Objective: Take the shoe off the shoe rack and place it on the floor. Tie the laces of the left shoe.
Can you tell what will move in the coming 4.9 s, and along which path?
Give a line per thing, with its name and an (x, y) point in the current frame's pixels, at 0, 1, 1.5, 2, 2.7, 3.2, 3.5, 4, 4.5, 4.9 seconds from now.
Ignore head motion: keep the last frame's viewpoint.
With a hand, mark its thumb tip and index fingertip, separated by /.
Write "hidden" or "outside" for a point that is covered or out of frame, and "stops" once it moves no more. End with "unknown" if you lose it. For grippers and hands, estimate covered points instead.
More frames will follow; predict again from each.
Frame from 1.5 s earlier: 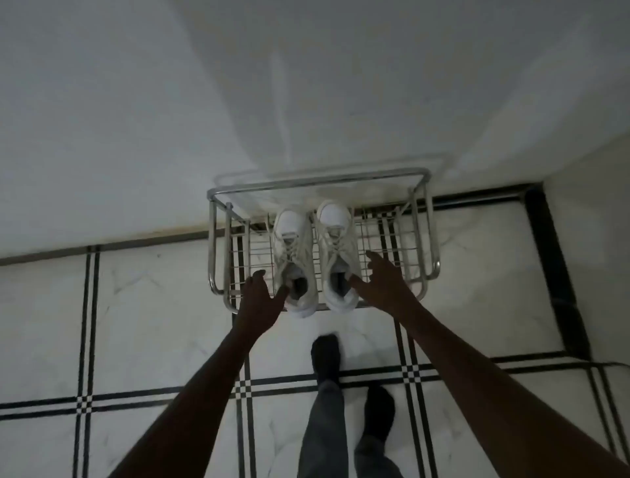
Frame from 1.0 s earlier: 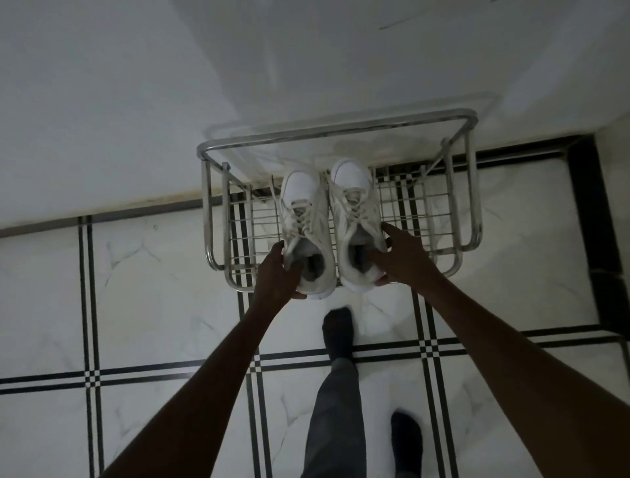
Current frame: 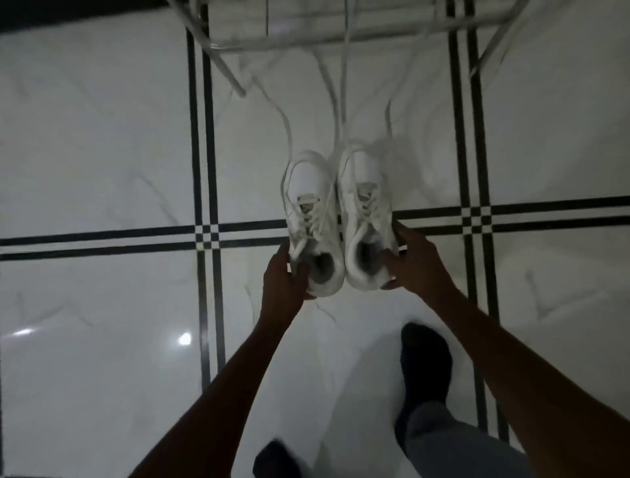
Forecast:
white sneaker: (313, 223) (317, 248) (306, 252) (304, 254) (299, 271) (301, 262) (298, 269) (305, 250) stops
white sneaker: (365, 217) (361, 246) stops
left hand: (308, 259)/(296, 237) (299, 240)/(298, 244) (280, 238)/(278, 246) (279, 236)/(275, 250) (266, 218)/(291, 231) (280, 225)/(283, 212) (229, 214)/(237, 240) (230, 239)/(223, 241) (283, 253)/(292, 243) (257, 270)/(273, 255)
right hand: (382, 252)/(387, 224) (323, 233)/(328, 237) (328, 233)/(332, 226) (322, 232)/(323, 232) (279, 244)/(294, 253) (291, 230)/(296, 223) (304, 210)/(304, 212) (339, 222)/(355, 210) (333, 245)/(323, 241) (334, 240)/(335, 244)

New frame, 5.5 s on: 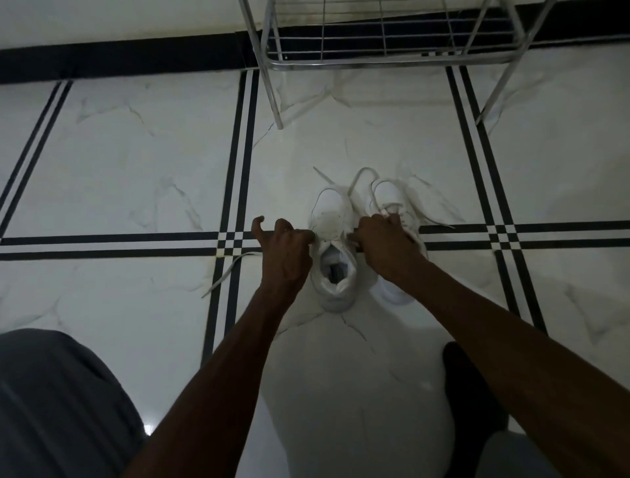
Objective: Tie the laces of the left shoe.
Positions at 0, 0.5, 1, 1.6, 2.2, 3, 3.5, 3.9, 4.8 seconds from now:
left hand: (294, 256)/(307, 252) (303, 247)/(304, 256) (299, 198)/(311, 217) (316, 212)/(324, 205) (323, 222)/(304, 182) (314, 225)/(326, 207) (289, 244)/(294, 256) (286, 227)/(301, 239) (296, 234)/(294, 217)
right hand: (369, 243)/(356, 245) (365, 246)/(362, 246) (360, 171)/(347, 189) (333, 210)/(342, 206) (326, 200)/(328, 206) (329, 213)/(331, 209) (380, 221)/(383, 224) (371, 220)/(367, 216) (363, 220)/(350, 207)

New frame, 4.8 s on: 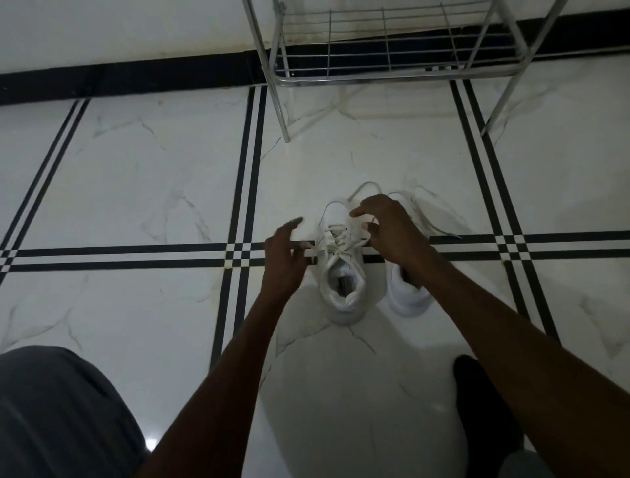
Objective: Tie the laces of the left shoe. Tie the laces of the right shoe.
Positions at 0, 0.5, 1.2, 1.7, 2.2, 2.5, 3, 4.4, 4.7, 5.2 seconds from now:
white sneaker: (341, 260) (341, 261) (340, 263) (313, 263) (327, 254) stops
white sneaker: (407, 256) (407, 256) (407, 256) (407, 256) (423, 252) (424, 252) (412, 254) (411, 260) stops
left hand: (303, 244)/(302, 228) (298, 263)/(315, 258) (314, 246)/(323, 260) (290, 234)/(287, 236) (410, 239)/(394, 241) (411, 242)/(400, 235) (385, 236)/(374, 243) (379, 206)/(380, 220) (387, 196)/(385, 210) (384, 211)/(386, 224)
right hand: (370, 230)/(357, 218) (373, 256)/(374, 263) (357, 254)/(355, 245) (338, 251)/(336, 239) (441, 215)/(448, 243) (415, 231)/(418, 235) (414, 237)/(419, 234) (404, 212)/(403, 211) (384, 222)/(377, 231) (408, 229)/(403, 225)

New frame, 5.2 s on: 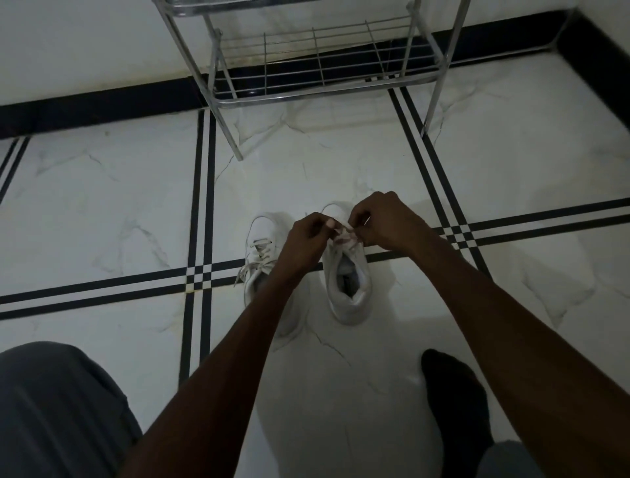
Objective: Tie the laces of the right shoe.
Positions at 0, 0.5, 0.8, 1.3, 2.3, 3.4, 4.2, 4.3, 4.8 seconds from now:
left hand: (330, 218)/(335, 229) (334, 229)/(335, 227) (305, 209)/(313, 222) (307, 214)/(300, 222) (337, 237)/(333, 252) (319, 246)/(305, 252) (311, 259)/(312, 264) (310, 256)/(304, 269) (316, 257)/(320, 259)
right hand: (355, 232)/(351, 228) (343, 222)/(350, 219) (346, 224)/(354, 223) (343, 225)/(350, 226) (348, 242)/(360, 250) (358, 233)/(376, 228) (377, 254)/(384, 249) (382, 256)/(392, 262) (367, 240)/(364, 242)

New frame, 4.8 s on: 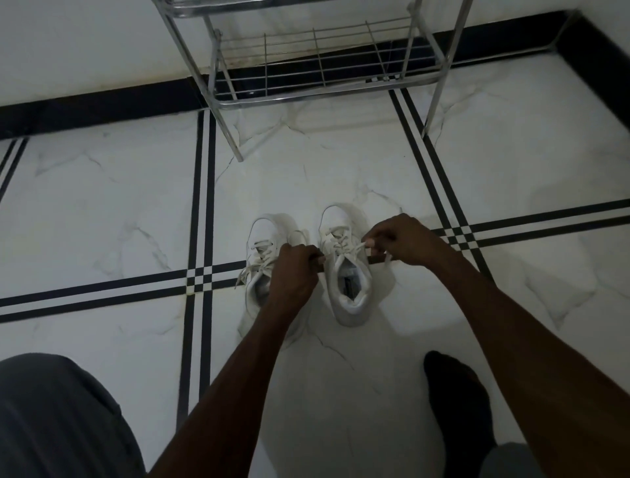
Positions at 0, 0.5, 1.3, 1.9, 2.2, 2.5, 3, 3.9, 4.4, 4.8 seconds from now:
left hand: (318, 260)/(321, 261) (311, 221)/(327, 237) (330, 233)/(338, 222) (334, 236)/(315, 197) (329, 237)/(319, 223) (329, 231)/(328, 220) (321, 243)/(323, 242) (301, 242)/(307, 244) (287, 259)/(296, 258) (285, 269)/(294, 263)
right hand: (369, 242)/(366, 244) (378, 205)/(361, 230) (347, 229)/(347, 224) (340, 226)/(338, 226) (342, 233)/(339, 228) (346, 238)/(347, 233) (372, 234)/(381, 238) (380, 250)/(390, 242) (390, 244)/(394, 241) (403, 242)/(402, 246)

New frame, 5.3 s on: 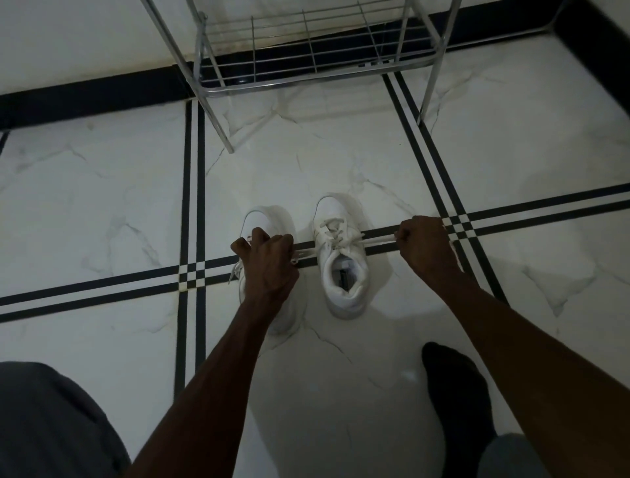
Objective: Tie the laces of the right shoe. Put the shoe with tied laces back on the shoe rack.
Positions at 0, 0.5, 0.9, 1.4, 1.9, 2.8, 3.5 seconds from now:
white sneaker: (264, 266) (264, 266) (264, 266) (264, 266) (243, 271) outside hidden
white sneaker: (340, 256) (340, 256) (339, 256) (339, 255) (310, 257) (353, 101) outside
left hand: (276, 269)/(285, 264) (309, 258)/(323, 242) (300, 274)/(308, 265) (271, 240)/(261, 223) (267, 283)/(255, 267) (274, 120)/(261, 120) outside
right hand: (399, 237)/(399, 238) (365, 243)/(351, 232) (377, 250)/(371, 254) (351, 248)/(348, 250) (324, 274)/(319, 246) (376, 132)/(374, 87) outside

